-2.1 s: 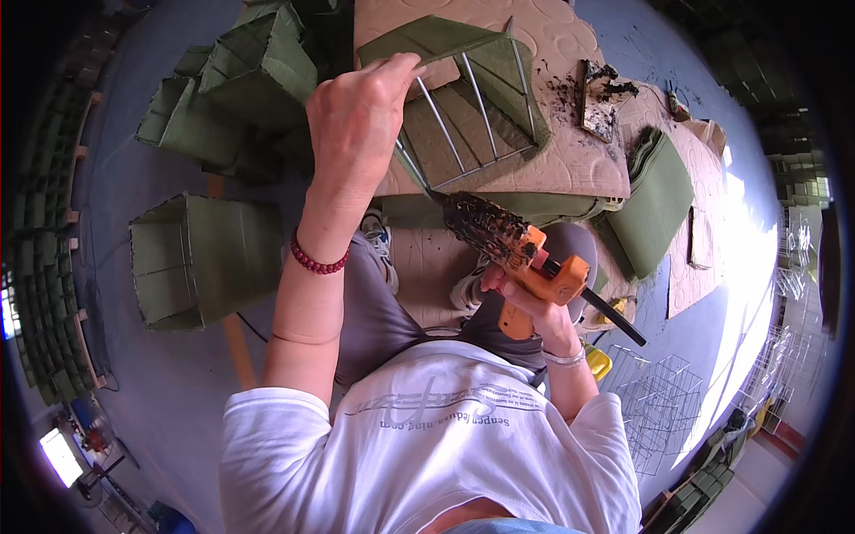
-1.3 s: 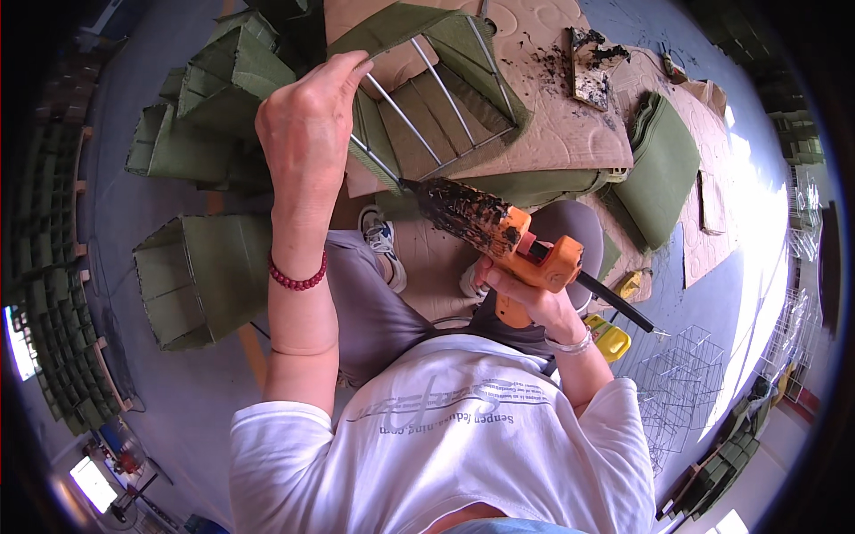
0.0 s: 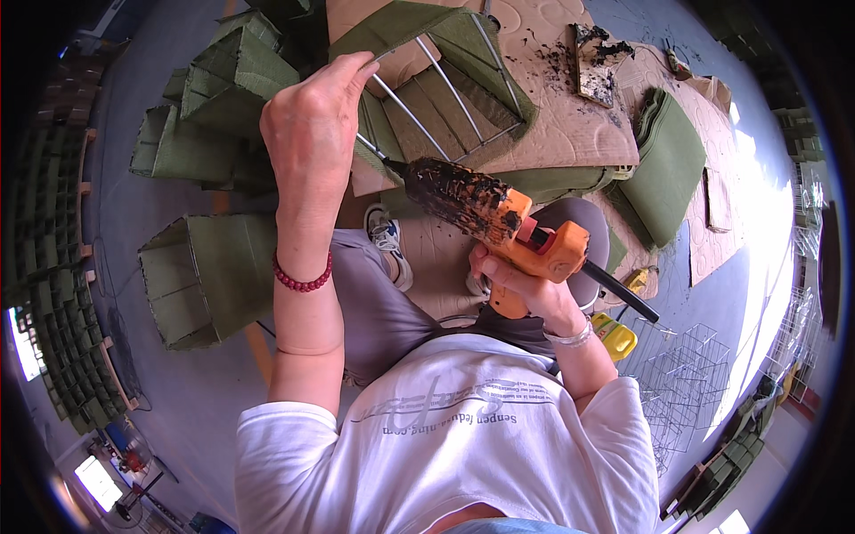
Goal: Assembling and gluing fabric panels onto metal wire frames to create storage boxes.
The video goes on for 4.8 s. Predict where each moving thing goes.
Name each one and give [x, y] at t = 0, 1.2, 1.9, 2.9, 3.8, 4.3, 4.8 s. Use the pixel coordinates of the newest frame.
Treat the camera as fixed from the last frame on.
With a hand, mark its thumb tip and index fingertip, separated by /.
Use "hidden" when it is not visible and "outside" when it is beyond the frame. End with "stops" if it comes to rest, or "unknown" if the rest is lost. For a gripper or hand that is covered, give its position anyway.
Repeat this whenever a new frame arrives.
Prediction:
orange hot glue gun: [508, 227] [508, 211] [515, 230] [530, 241] [561, 229] [576, 225] [589, 218]
right hand: [479, 266]/[480, 252] [476, 252]/[478, 225] [487, 267]/[486, 251] [507, 277]/[507, 263] [533, 259]/[536, 246] [548, 253]/[550, 240] [558, 242]/[561, 230]

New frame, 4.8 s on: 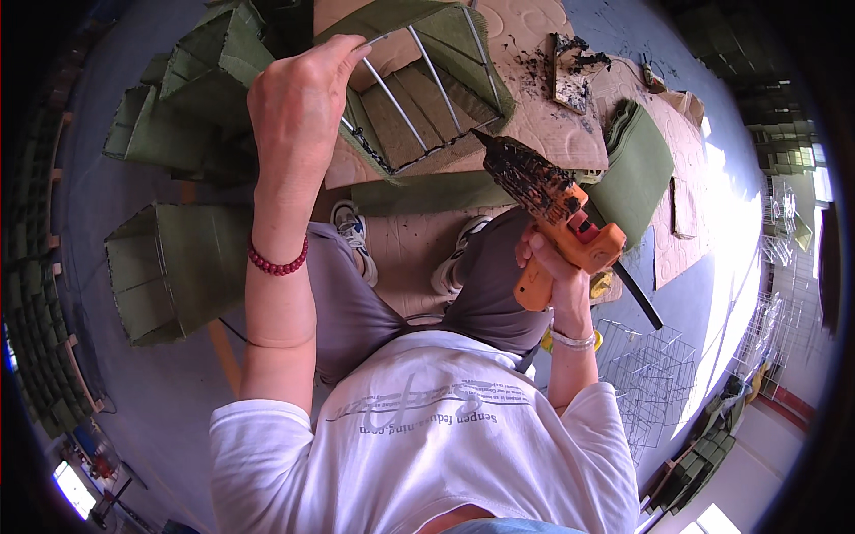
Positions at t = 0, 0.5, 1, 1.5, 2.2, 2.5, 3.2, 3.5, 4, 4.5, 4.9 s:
green fabric box with wire frame: [417, 85] [416, 84] [423, 83] [431, 80] [436, 80] [438, 81] [442, 82] [445, 84] stops
orange hot glue gun: [561, 214] [570, 210] [576, 204] [581, 199] [585, 194] [585, 194] [589, 190] [592, 188] [593, 185] [597, 176] [600, 174]
right hand: [530, 236]/[533, 225] [539, 231]/[542, 219] [546, 227]/[550, 214] [548, 219]/[554, 209] [555, 216]/[556, 200] [555, 217]/[556, 200] [556, 213]/[559, 196] [557, 211]/[560, 196] [558, 206]/[561, 193] [560, 200]/[563, 189] [562, 197]/[564, 183]

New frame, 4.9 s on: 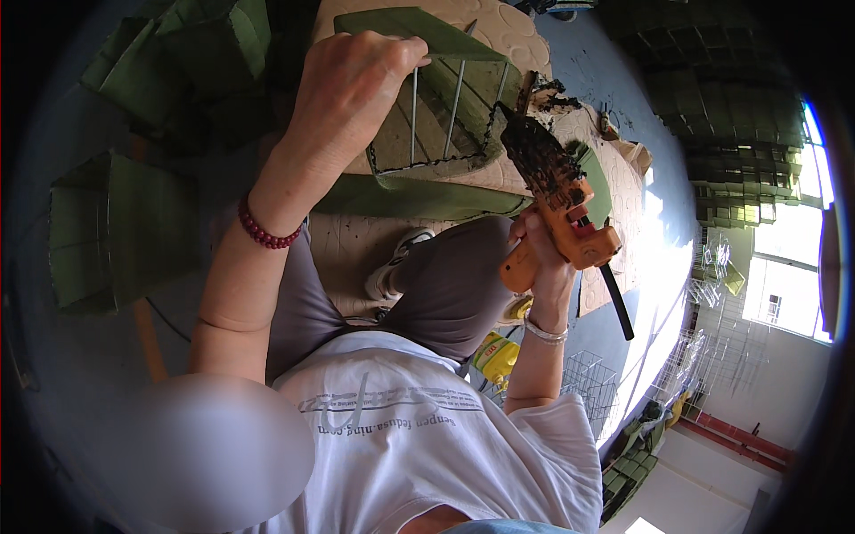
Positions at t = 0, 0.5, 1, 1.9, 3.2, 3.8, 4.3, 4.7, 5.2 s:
green fabric box with wire frame: [436, 96] [435, 96] [433, 91] [425, 79] [400, 25] [415, 49] stops
orange hot glue gun: [565, 202] [557, 210] [497, 239] [602, 183] [536, 167] stops
left hand: [406, 66]/[419, 47] [412, 61]/[416, 47] [414, 54]/[405, 50] [393, 10]/[387, 4] outside outside unknown
right hand: [528, 216]/[530, 205] [522, 225]/[525, 214] [465, 266]/[470, 252] [603, 199]/[581, 176] [427, 84]/[447, 47] [498, 338]/[488, 341] [494, 380]/[479, 375] [490, 369]/[479, 370] [617, 274]/[610, 260]

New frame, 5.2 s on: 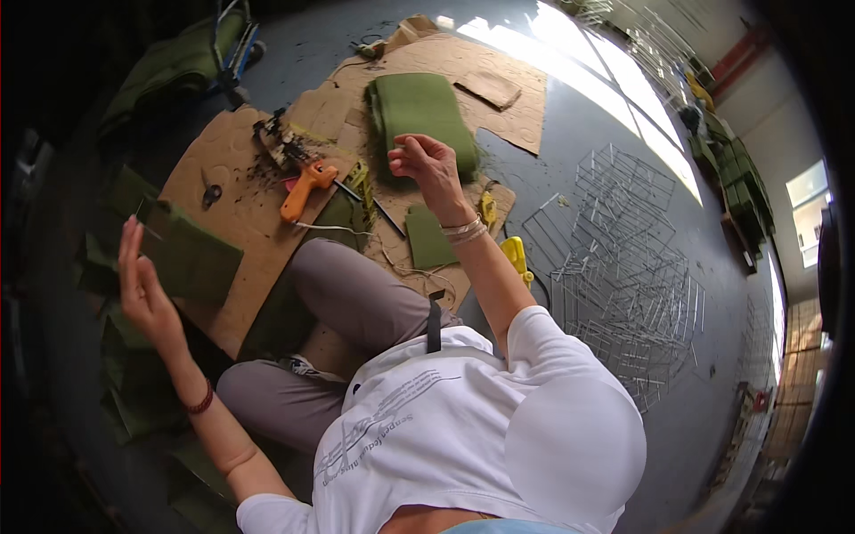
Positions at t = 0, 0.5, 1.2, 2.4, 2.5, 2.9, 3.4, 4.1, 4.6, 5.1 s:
green fabric box with wire frame: [184, 251] [184, 251] [178, 244] [169, 255] [169, 256] [169, 257] [169, 258] [178, 261] [172, 254] [162, 265]
left hand: [138, 255]/[137, 223] [140, 262]/[106, 165] [145, 305]/[157, 283] [183, 293]/[173, 276] [182, 290]/[171, 273] [176, 273]/[173, 270] [187, 305]/[172, 287] [172, 273]/[169, 265] [189, 260]/[180, 246] [188, 277]/[177, 262]
right hand: [408, 138]/[396, 139] [189, 233]/[139, 149] [206, 193]/[197, 196] [208, 260]/[177, 259] [203, 258]/[174, 256] [186, 261]/[177, 257] [207, 264]/[179, 263] [180, 253]/[169, 256] [222, 232]/[199, 231] [211, 249]/[186, 249]

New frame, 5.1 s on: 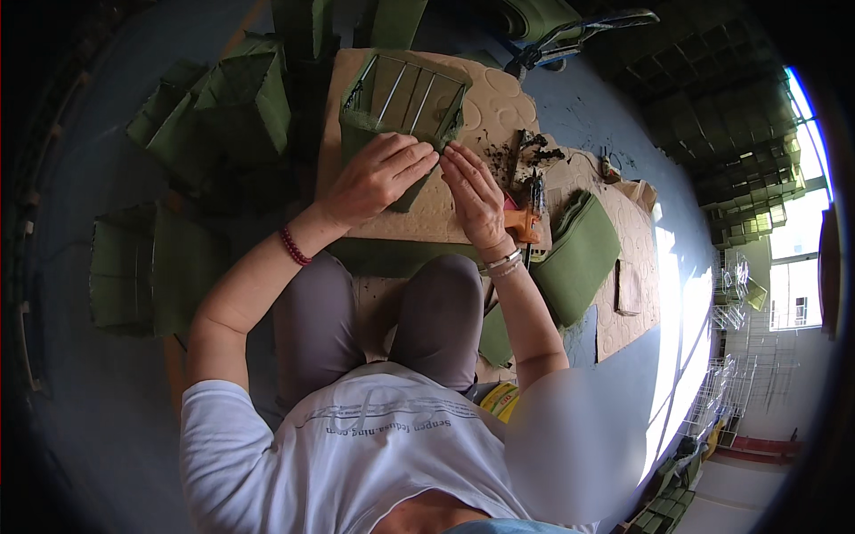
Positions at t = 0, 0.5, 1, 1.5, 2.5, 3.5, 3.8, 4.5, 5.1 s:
left hand: [416, 173]/[432, 155] [422, 155]/[426, 145] [393, 198]/[406, 183] [387, 163]/[385, 162] [395, 165]/[398, 147] [396, 171]/[397, 163] [395, 165]/[395, 155] [380, 169]/[384, 151] [389, 151]/[398, 130]
right hand: [450, 182]/[445, 157] [440, 166]/[437, 151] [447, 191]/[443, 172] [419, 167]/[401, 155] [448, 134]/[436, 120] [423, 139]/[414, 136] [423, 138]/[418, 128] [420, 175]/[429, 135] [401, 179]/[420, 139]

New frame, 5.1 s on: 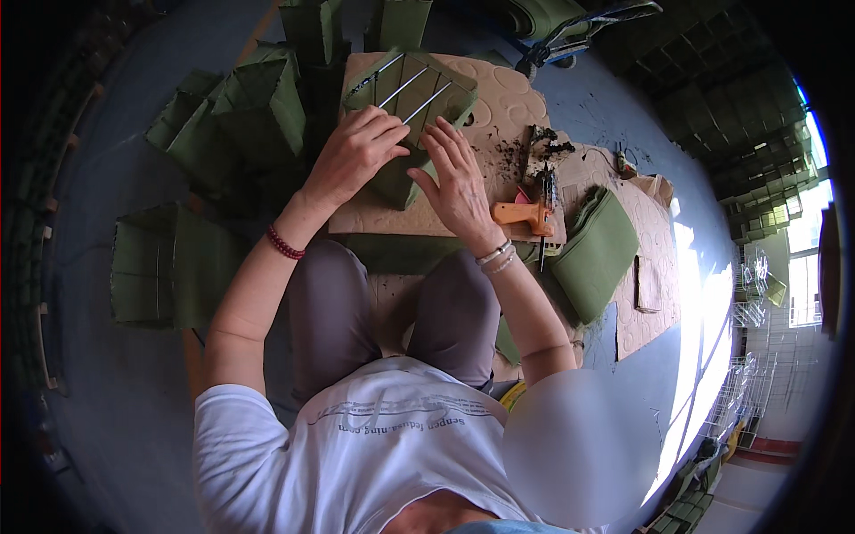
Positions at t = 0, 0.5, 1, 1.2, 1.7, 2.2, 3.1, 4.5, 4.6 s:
green fabric box with wire frame: [407, 123] [427, 125] [433, 127] [428, 124] [432, 117] [448, 120] [445, 118] [448, 121] [449, 123]
left hand: [397, 145]/[404, 125] [425, 145]/[428, 137] [441, 126]/[439, 121] [389, 157]/[401, 139] [430, 143]/[442, 126] [414, 133]/[421, 100] [453, 143]/[459, 138] [432, 144]/[444, 131] [438, 138]/[445, 131]
right hand: [410, 173]/[426, 133] [461, 151]/[457, 128] [463, 151]/[456, 124] [448, 151]/[444, 125] [453, 135]/[450, 127] [442, 158]/[449, 135] [475, 157]/[468, 145] [452, 150]/[457, 128] [454, 153]/[457, 142]

